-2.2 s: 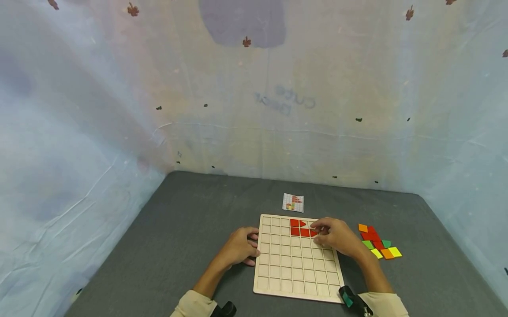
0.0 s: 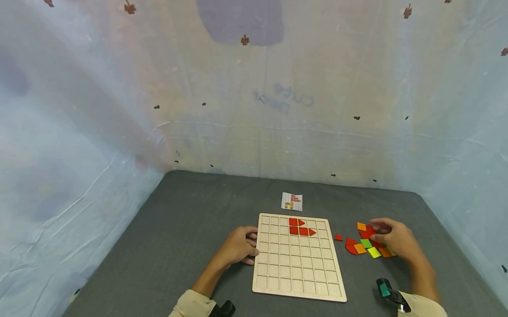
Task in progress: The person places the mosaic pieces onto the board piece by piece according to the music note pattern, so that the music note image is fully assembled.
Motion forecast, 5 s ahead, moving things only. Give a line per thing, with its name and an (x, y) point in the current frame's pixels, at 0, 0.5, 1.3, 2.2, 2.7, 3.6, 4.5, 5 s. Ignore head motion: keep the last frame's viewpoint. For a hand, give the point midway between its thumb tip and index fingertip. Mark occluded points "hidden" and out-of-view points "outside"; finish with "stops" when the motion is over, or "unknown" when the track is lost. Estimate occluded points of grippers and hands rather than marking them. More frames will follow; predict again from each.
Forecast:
red square tile: (371, 234) (371, 234) (368, 233) (367, 228) (353, 225) (319, 227) (298, 235) (294, 238)
right hand: (369, 231) (371, 233) (365, 232) (367, 232) (351, 227) (316, 231) (296, 238) (292, 242)

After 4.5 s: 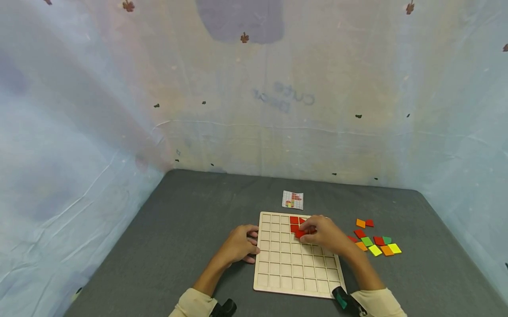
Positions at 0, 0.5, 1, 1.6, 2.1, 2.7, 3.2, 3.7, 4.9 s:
right hand: (297, 237) (293, 241) (293, 240) (300, 235) (321, 232) (345, 232) (356, 233) (355, 234) (352, 235)

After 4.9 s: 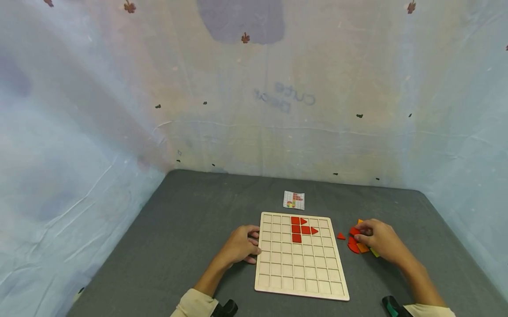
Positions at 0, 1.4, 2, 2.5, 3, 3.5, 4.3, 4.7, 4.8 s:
red square tile: (355, 232) (318, 234) (310, 236) (306, 239) stops
right hand: (353, 235) (317, 236) (307, 241) (305, 241) (306, 240) (325, 235) (362, 237) (377, 239) (378, 240)

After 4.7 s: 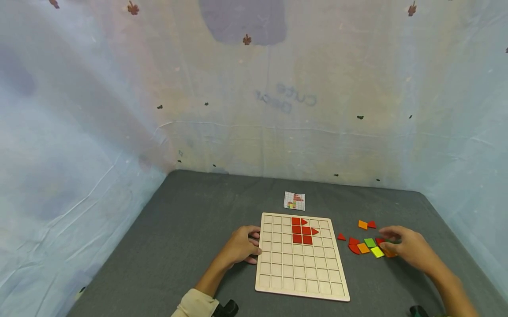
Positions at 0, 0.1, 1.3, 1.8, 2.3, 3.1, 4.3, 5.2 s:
red square tile: (380, 241) (380, 241) (381, 242) (377, 240) (357, 239) (336, 239) (319, 241) (317, 241)
right hand: (377, 240) (378, 241) (378, 244) (372, 244) (353, 243) (331, 241) (316, 243) (323, 240)

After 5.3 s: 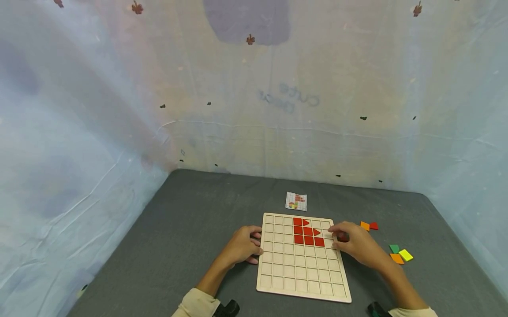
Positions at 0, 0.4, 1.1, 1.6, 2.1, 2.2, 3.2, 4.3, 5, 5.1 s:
red triangle tile: (343, 238) (343, 238) (343, 238) (343, 239) (341, 237) (340, 237) (330, 242) stops
right hand: (327, 240) (337, 240) (338, 241) (337, 242) (336, 242) (334, 242) (325, 245) (330, 237) (350, 225) (353, 225)

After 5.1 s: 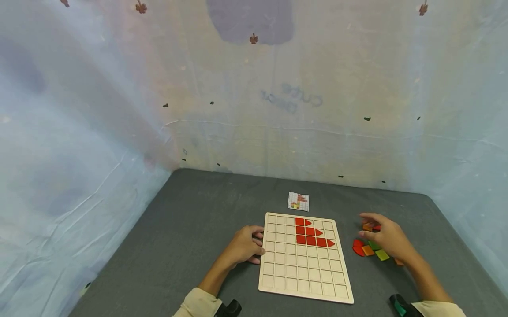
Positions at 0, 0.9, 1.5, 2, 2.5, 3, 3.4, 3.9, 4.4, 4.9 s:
orange square tile: (367, 227) (368, 229) (364, 229) (348, 231) (330, 234) (318, 238) (308, 244) (305, 249) stops
right hand: (356, 226) (364, 230) (362, 232) (344, 233) (326, 236) (314, 241) (305, 247) (302, 249) (301, 251) (311, 243)

